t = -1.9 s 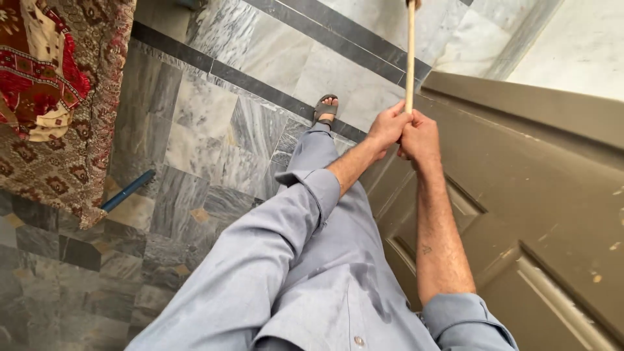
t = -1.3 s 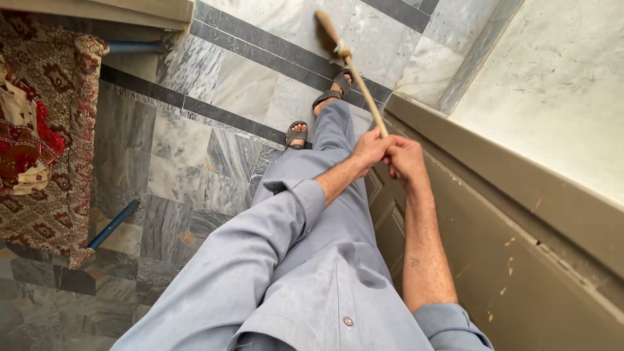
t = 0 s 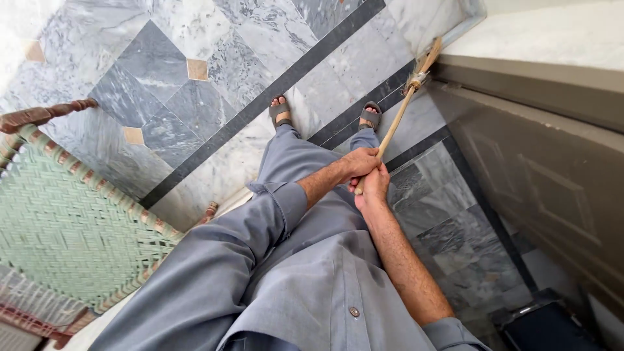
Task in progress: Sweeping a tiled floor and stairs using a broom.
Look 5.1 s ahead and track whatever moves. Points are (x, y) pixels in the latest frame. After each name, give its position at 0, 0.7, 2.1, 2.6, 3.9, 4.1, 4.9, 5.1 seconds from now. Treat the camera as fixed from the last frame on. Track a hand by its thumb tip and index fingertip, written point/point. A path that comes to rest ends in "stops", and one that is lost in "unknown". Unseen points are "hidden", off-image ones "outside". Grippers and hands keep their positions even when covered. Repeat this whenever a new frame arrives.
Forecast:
wooden-handled straw broom: (403, 107) (317, 103) outside outside outside hidden hidden hidden
left hand: (378, 160)/(381, 150) (290, 120)/(293, 127) outside outside outside outside unknown
right hand: (372, 158)/(366, 158) (283, 116)/(280, 117) outside outside outside outside unknown

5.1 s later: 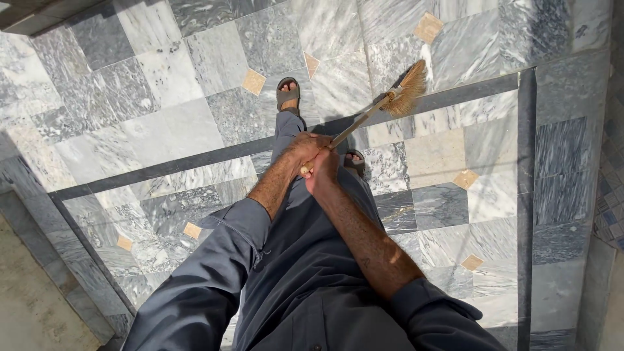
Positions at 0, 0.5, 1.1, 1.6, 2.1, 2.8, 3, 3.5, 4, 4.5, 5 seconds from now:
wooden-handled straw broom: (369, 114) outside outside outside outside (429, 273) (416, 334) outside outside outside outside
left hand: (322, 138)/(327, 142) (274, 15)/(282, 19) outside (274, 54)/(282, 40) (312, 96)/(311, 99) (382, 281)/(379, 282) (375, 324)/(373, 328) outside outside outside outside
right hand: (319, 142)/(311, 141) (265, 29)/(261, 31) outside (267, 51)/(276, 38) (305, 100)/(298, 94) (366, 268)/(364, 264) (365, 313)/(362, 313) outside outside outside outside

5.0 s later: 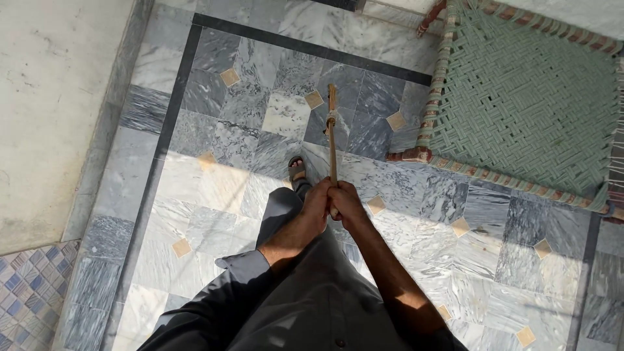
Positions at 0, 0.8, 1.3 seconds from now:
wooden-handled straw broom: (332, 146) outside outside
left hand: (328, 180)/(338, 186) outside outside
right hand: (330, 190)/(327, 190) outside outside

